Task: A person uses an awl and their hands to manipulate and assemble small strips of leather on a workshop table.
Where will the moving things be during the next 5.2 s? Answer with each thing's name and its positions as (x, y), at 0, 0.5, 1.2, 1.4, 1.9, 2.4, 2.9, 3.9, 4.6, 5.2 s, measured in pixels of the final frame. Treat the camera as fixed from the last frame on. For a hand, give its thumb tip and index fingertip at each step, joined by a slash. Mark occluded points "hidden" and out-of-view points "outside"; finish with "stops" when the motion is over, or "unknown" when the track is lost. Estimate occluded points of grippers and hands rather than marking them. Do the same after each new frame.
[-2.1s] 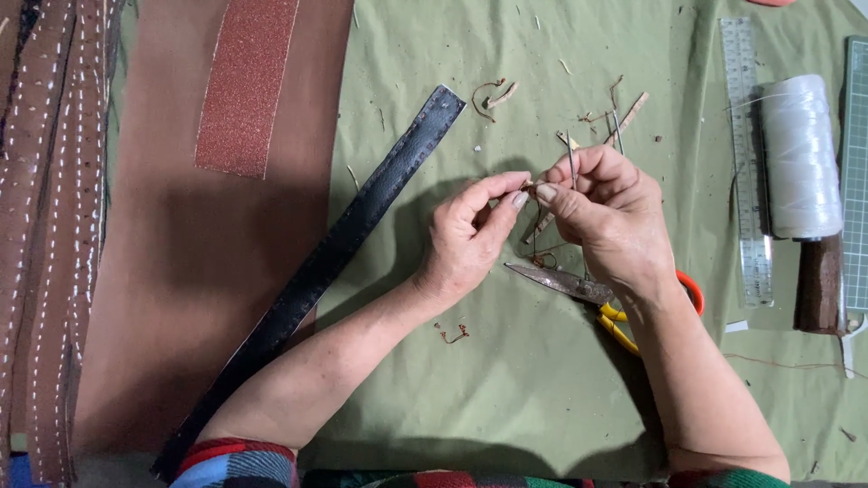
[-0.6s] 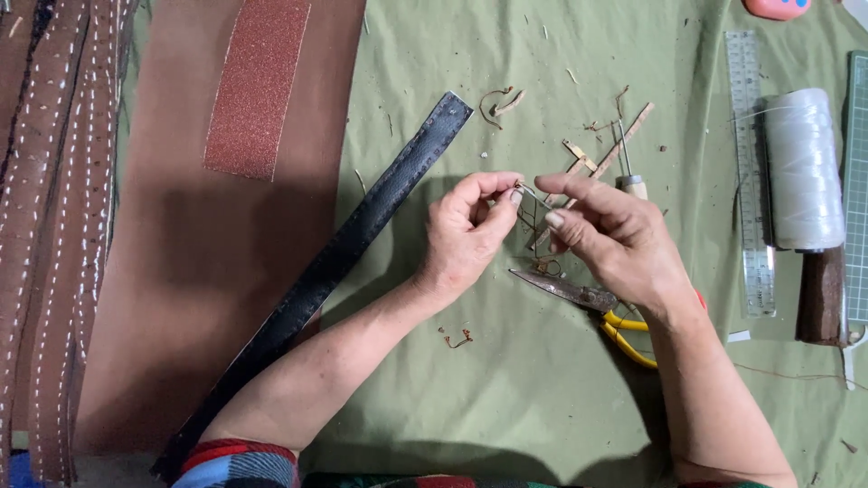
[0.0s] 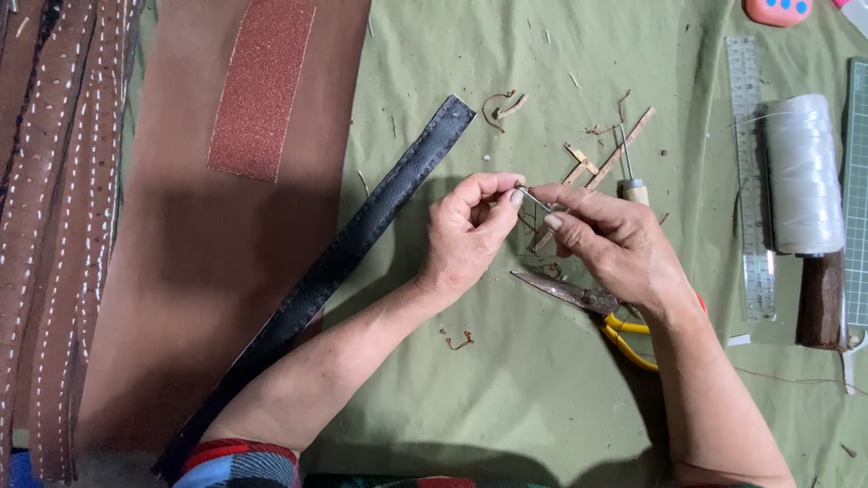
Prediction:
small tan leather strip with brown thread: (519, 188) (519, 188) (519, 187) (520, 188) (519, 186) (520, 185) (521, 187) (518, 212) (518, 211) (521, 192)

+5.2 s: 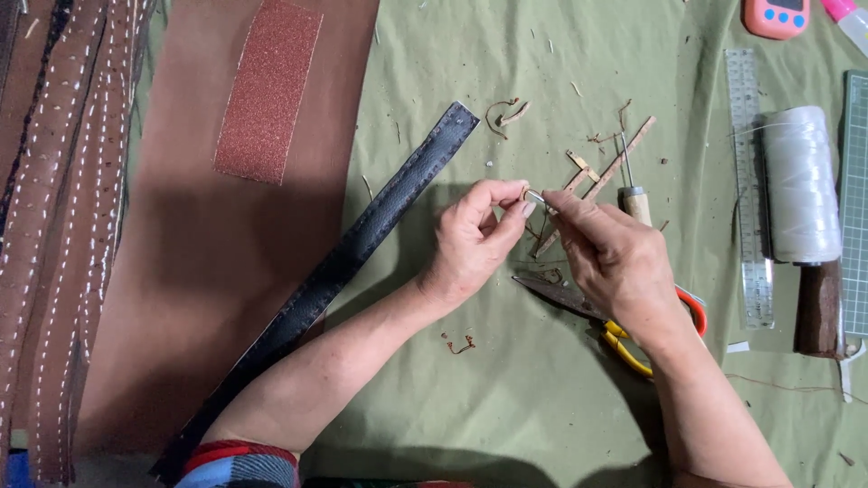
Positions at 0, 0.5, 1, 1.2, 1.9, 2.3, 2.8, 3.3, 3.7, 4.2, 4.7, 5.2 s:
thin metal awl needle: (538, 198) (544, 203) (547, 211) (546, 214) (544, 214) (544, 211) stops
small tan leather strip with brown thread: (523, 199) (525, 218) (527, 227) (524, 230) (533, 234) (526, 228) stops
left hand: (521, 206)/(524, 192) (522, 202)/(531, 193) (528, 210)/(533, 200) (529, 210)/(534, 199) (535, 220)/(538, 205) (528, 217)/(529, 200) (529, 214)/(528, 198) stops
right hand: (563, 224)/(546, 200) (567, 225)/(550, 205) (577, 235)/(559, 224) (578, 237)/(560, 228) (565, 237)/(548, 220) (560, 234)/(548, 213) (561, 230)/(548, 212) stops

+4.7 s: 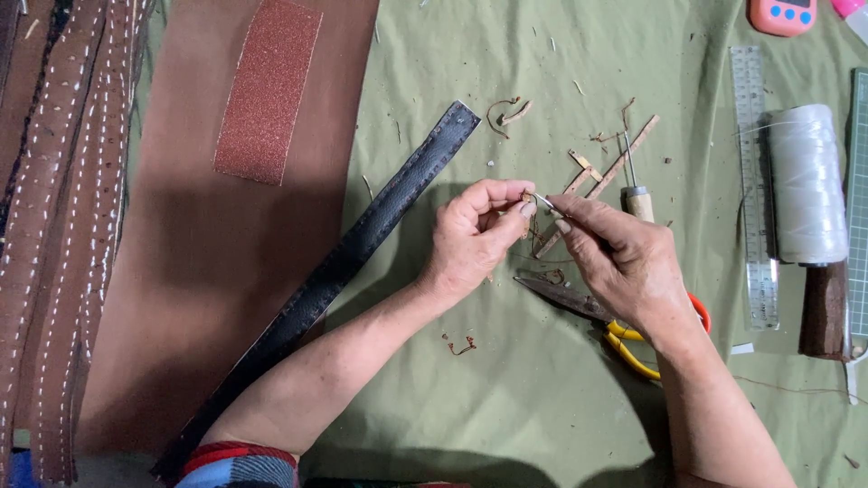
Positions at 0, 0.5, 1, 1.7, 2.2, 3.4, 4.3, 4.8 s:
small tan leather strip with brown thread: (526, 222) (527, 224) (528, 224) (527, 225) (526, 225) (529, 202) (528, 230) (534, 232)
right hand: (562, 224)/(551, 203) (560, 226)/(546, 205) (556, 222)/(544, 199) (557, 219)/(546, 198) (557, 225)/(545, 204) (557, 224)/(547, 201) (584, 230)/(556, 211) (568, 231)/(554, 212)

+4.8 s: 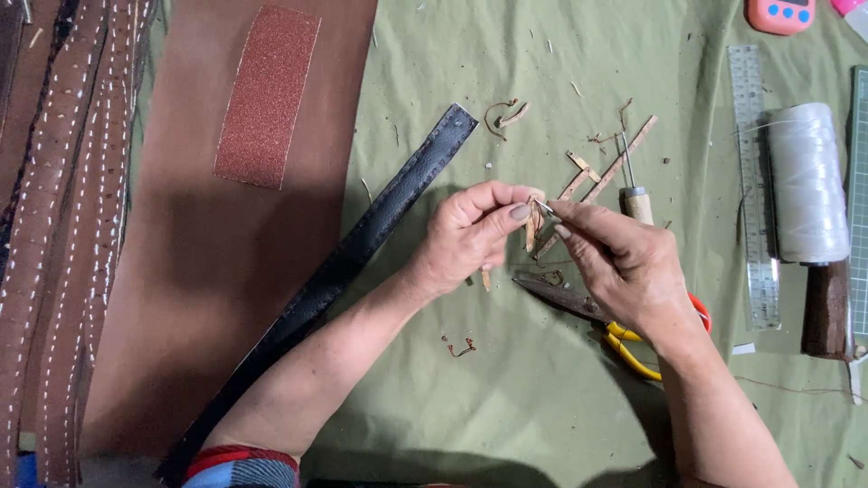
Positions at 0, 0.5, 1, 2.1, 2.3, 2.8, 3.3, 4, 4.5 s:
thin metal awl needle: (547, 209) (573, 198) (571, 205) (571, 192) (576, 187) (600, 188) (596, 177) (567, 195) (563, 221)
small tan leather strip with brown thread: (530, 228) (526, 215) (537, 215) (533, 216) (527, 209) (549, 218) (533, 207) (519, 189) (516, 184)
left hand: (524, 209)/(533, 197) (517, 195)/(521, 179) (523, 204)/(522, 194) (530, 210)/(531, 200) (529, 205)/(528, 189) (541, 230)/(543, 212) (531, 215)/(529, 191) (522, 198)/(517, 183) (515, 194)/(515, 180)
right hand: (563, 227)/(550, 208) (571, 213)/(566, 192) (549, 229)/(547, 225) (559, 208)/(548, 207) (572, 204)/(559, 188) (558, 214)/(574, 185) (587, 199)/(575, 169) (580, 213)/(568, 198) (570, 237)/(570, 220)

